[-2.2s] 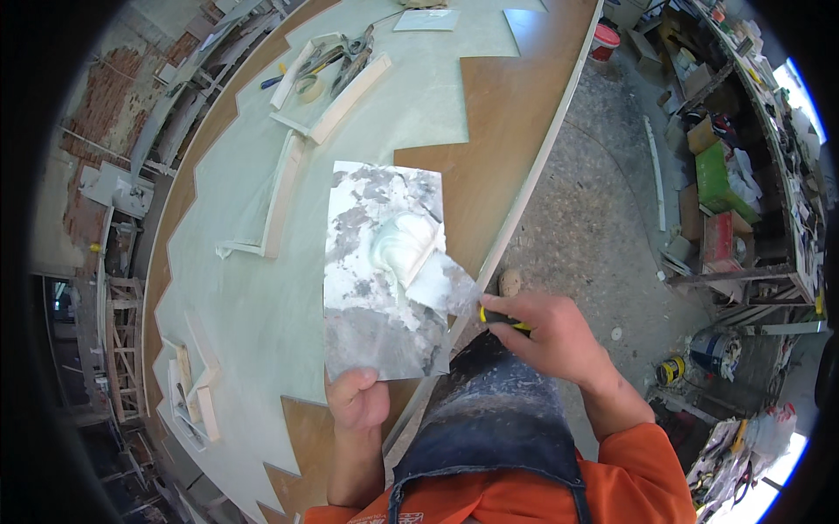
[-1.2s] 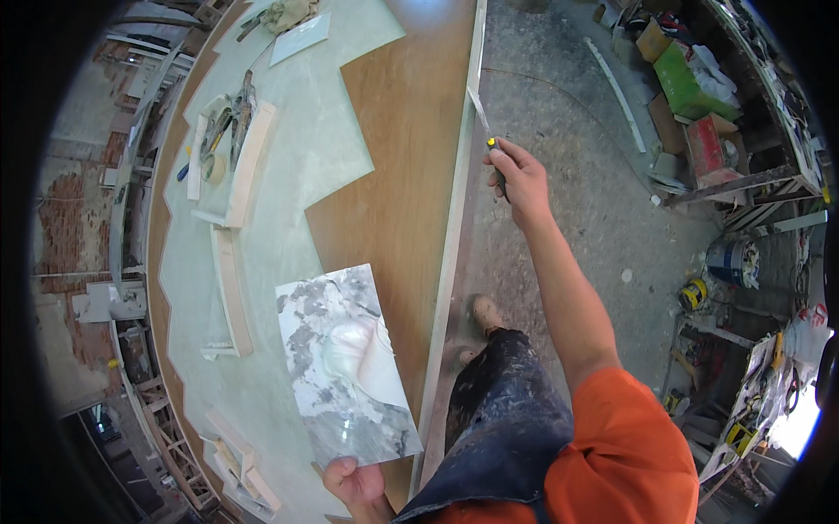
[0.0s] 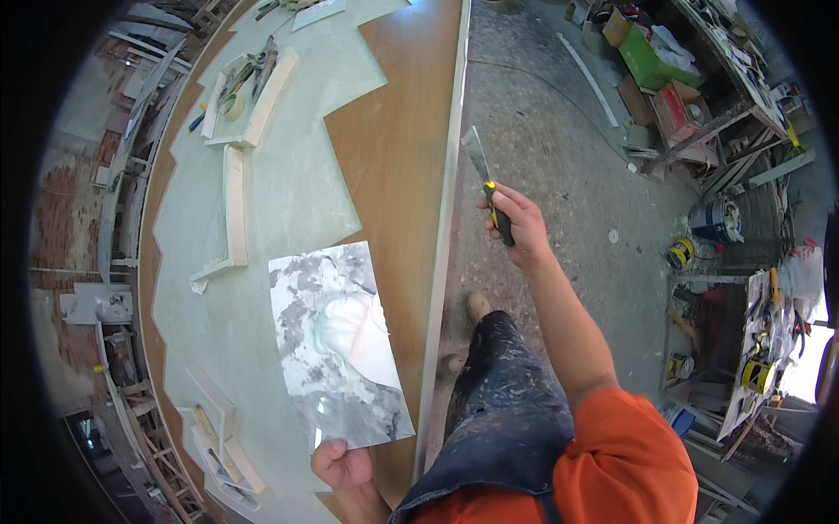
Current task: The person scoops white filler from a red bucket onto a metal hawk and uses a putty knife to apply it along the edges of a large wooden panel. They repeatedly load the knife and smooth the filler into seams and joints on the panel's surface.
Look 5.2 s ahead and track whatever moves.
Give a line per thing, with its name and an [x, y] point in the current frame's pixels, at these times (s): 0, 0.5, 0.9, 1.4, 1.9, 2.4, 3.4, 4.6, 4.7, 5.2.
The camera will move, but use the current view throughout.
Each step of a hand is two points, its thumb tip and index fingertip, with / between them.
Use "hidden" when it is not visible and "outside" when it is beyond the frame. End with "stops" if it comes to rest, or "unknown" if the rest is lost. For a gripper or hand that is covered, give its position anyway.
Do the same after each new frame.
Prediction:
rectangular metal hawk with white filler: [337, 346] [340, 363] [342, 365] [342, 361] [330, 368] [337, 403] [331, 406] [349, 414] [348, 415] [343, 433]
putty knife with black and yellow handle: [489, 186] [460, 219] [472, 248] [416, 380] [510, 279] [473, 223] [465, 289] [444, 414] [448, 416] [423, 430]
left hand: [338, 450]/[317, 394] [343, 465]/[319, 410] [346, 465]/[323, 412] [356, 448]/[328, 404] [344, 459]/[317, 411] [346, 490]/[324, 443] [336, 492]/[315, 445] [357, 488]/[333, 447] [358, 488]/[334, 446] [357, 494]/[332, 454]
right hand: [496, 196]/[487, 185] [461, 234]/[466, 217] [474, 266]/[481, 250] [450, 398]/[430, 375] [515, 297]/[508, 277] [476, 237]/[474, 221] [442, 303]/[451, 303] [471, 425]/[451, 405] [473, 429]/[455, 409] [444, 437]/[423, 434]

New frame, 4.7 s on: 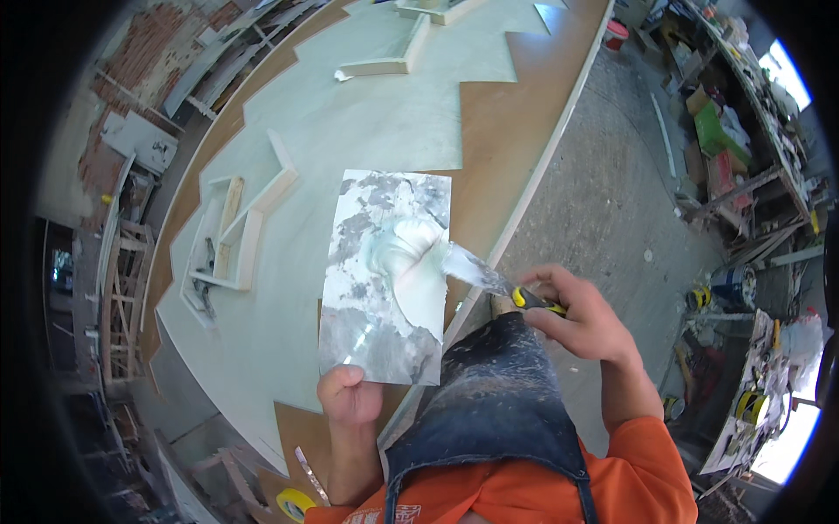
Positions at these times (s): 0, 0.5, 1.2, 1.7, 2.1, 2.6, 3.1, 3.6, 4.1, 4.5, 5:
rectangular metal hawk with white filler: [387, 276] [375, 287] [367, 293] [384, 296] [374, 299] [378, 300] [360, 290] [361, 310] [360, 314] [354, 324] [341, 343]
putty knife with black and yellow handle: [513, 292] [482, 298] [482, 296] [469, 307] [484, 323] [483, 332] [553, 220] [540, 199] [517, 251] [514, 273] [496, 272]
left hand: [352, 375]/[346, 315] [345, 384]/[342, 319] [354, 409]/[334, 350] [343, 389]/[349, 327] [336, 385]/[342, 328] [336, 389]/[344, 331] [321, 391]/[321, 329] [329, 402]/[323, 345] [323, 405]/[321, 350] [313, 409]/[314, 357] [305, 427]/[305, 376]
right hand: [536, 313]/[523, 286] [505, 311]/[475, 309] [496, 310]/[477, 284] [488, 328]/[469, 300] [505, 348]/[489, 319] [507, 354]/[488, 325] [557, 230]/[549, 219] [540, 209]/[539, 200] [514, 264]/[524, 250] [517, 282]/[515, 266] [491, 284]/[499, 269]

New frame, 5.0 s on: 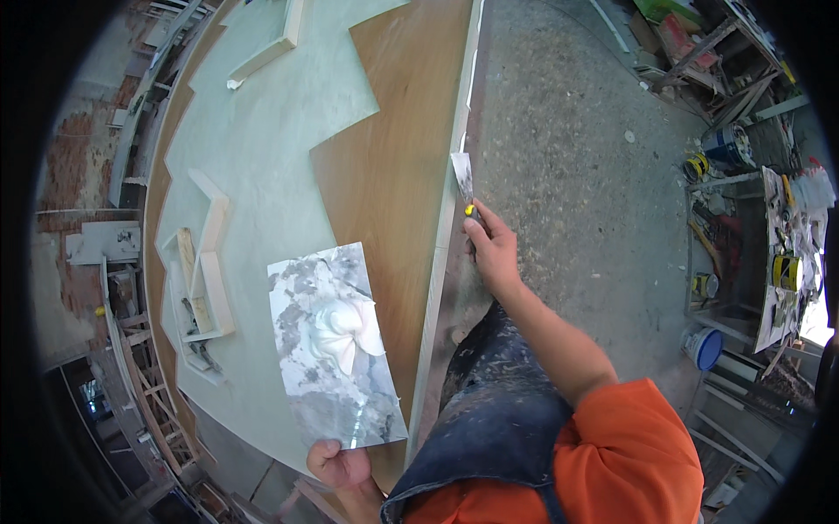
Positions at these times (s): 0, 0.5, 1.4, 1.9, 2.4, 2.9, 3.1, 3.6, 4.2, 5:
rectangular metal hawk with white filler: [334, 347] [336, 355] [322, 395] [332, 419] [328, 421] [322, 429] [322, 437] [326, 449] [349, 462] [339, 465]
putty knife with black and yellow handle: [469, 207] [487, 231] [456, 329] [455, 267] [443, 281] [458, 303] [438, 334] [423, 340] [441, 435] [467, 372]
left hand: [331, 447]/[314, 395] [336, 451]/[318, 401] [355, 477]/[328, 438] [358, 501]/[329, 459] [346, 500]/[320, 460] [341, 504]/[315, 465] [341, 510]/[315, 472] [346, 517]/[321, 483] [371, 521]/[347, 493] [367, 523]/[342, 492]
right hand: [468, 222]/[472, 203] [486, 247]/[495, 228] [479, 337]/[461, 319] [458, 282]/[454, 263] [441, 298]/[445, 278] [454, 321]/[459, 301] [439, 347]/[438, 324] [420, 356]/[427, 333] [456, 446]/[441, 424] [472, 384]/[465, 365]

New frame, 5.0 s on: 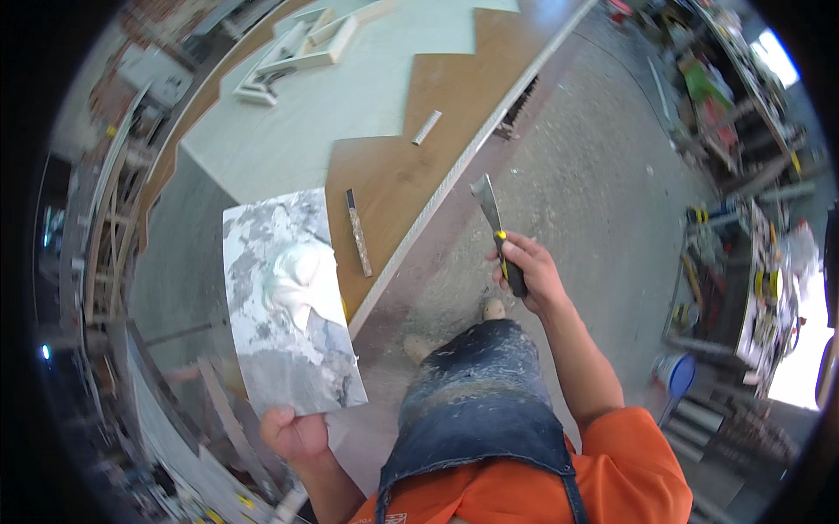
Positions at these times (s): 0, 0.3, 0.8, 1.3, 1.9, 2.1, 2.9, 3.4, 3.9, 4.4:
rectangular metal hawk with white filler: [288, 304] [272, 311] [268, 319] [271, 315] [268, 316] [269, 316] [278, 321] [263, 322] [256, 330] [256, 332]
putty knife with black and yellow handle: [499, 236] [472, 221] [453, 236] [446, 270] [411, 274] [405, 291] [350, 332] [408, 291] [389, 276] [377, 308]
left hand: [284, 417]/[268, 356] [254, 410]/[244, 353] [251, 412]/[242, 358] [252, 406]/[245, 353] [250, 406]/[240, 354] [250, 405]/[242, 354] [275, 414]/[256, 368] [253, 401]/[243, 360] [239, 402]/[235, 361] [239, 401]/[234, 362]
right hand: [505, 245]/[495, 234] [471, 230]/[473, 219] [446, 245]/[456, 234] [438, 280]/[446, 267] [403, 285]/[413, 270] [398, 300]/[410, 286] [371, 345]/[357, 324] [409, 299]/[407, 290] [384, 286]/[392, 274] [370, 317]/[381, 305]

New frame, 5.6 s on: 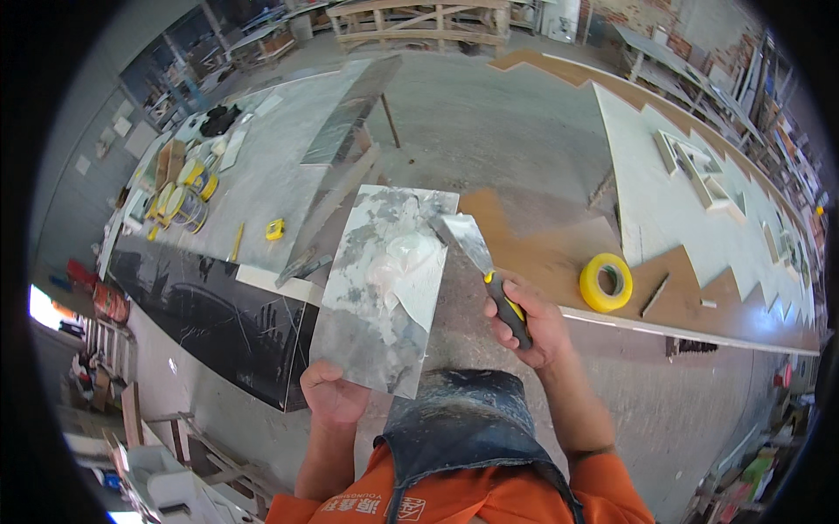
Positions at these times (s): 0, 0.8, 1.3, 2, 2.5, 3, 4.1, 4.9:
rectangular metal hawk with white filler: [385, 288] [297, 290] [311, 272] [282, 230] [297, 195] stops
putty knife with black and yellow handle: [488, 276] [357, 284] [305, 250] [322, 235] [348, 210] [307, 211] stops
flat gray metal bar: hidden hidden hidden [320, 262] [320, 262] [320, 262] [360, 238] [326, 274]
left hand: [332, 369]/[348, 316] [259, 359]/[268, 322] [268, 322]/[286, 290] [261, 273]/[267, 249] [287, 214]/[294, 205] [264, 288]/[269, 276] [300, 383]/[314, 376] [299, 388]/[315, 385]
right hand: [510, 293]/[488, 283] [363, 286]/[357, 274] [311, 251]/[299, 240] [330, 245]/[322, 230] [347, 223]/[359, 206] [317, 223]/[323, 208] [396, 240]/[399, 233] [345, 279]/[340, 282]

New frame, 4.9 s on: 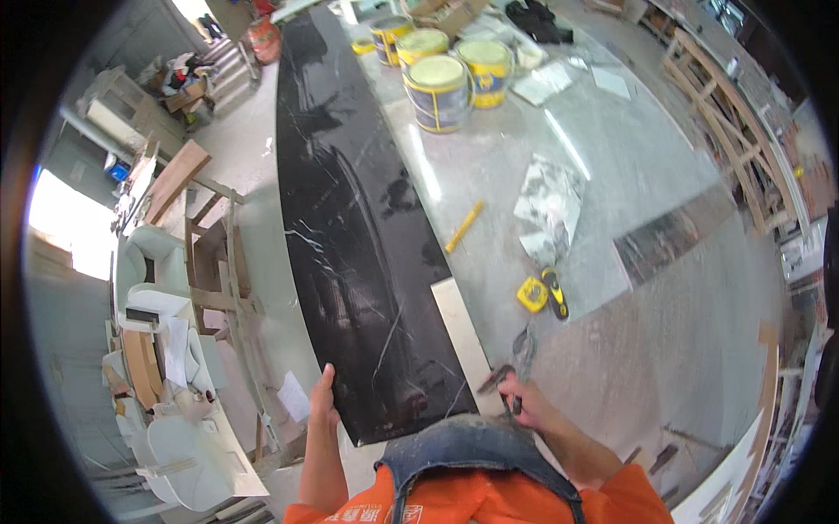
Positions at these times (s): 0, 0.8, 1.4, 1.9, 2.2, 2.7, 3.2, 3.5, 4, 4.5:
flat gray metal bar: [497, 380] [538, 378] [528, 389] [512, 366] stops
yellow tape measure: [532, 293] [532, 293] [532, 293] [532, 293] [532, 293] [532, 293] [532, 293] [550, 273] [568, 312] [623, 319]
left hand: [328, 365]/[343, 367] [320, 344]/[338, 348] [318, 340]/[339, 343] [324, 340]/[340, 344] [325, 339]/[340, 344] [334, 301]/[310, 293] [531, 266]/[515, 260] [535, 264]/[519, 265] [543, 265]/[536, 267] [587, 308]/[583, 301]
right hand: [499, 388]/[489, 374] [532, 409]/[536, 386] [534, 415]/[535, 391] [527, 388]/[533, 375] [523, 383]/[527, 368] [551, 412]/[561, 400] [588, 475]/[591, 466] [583, 478]/[582, 469] [582, 492]/[581, 487] [613, 472]/[608, 464]

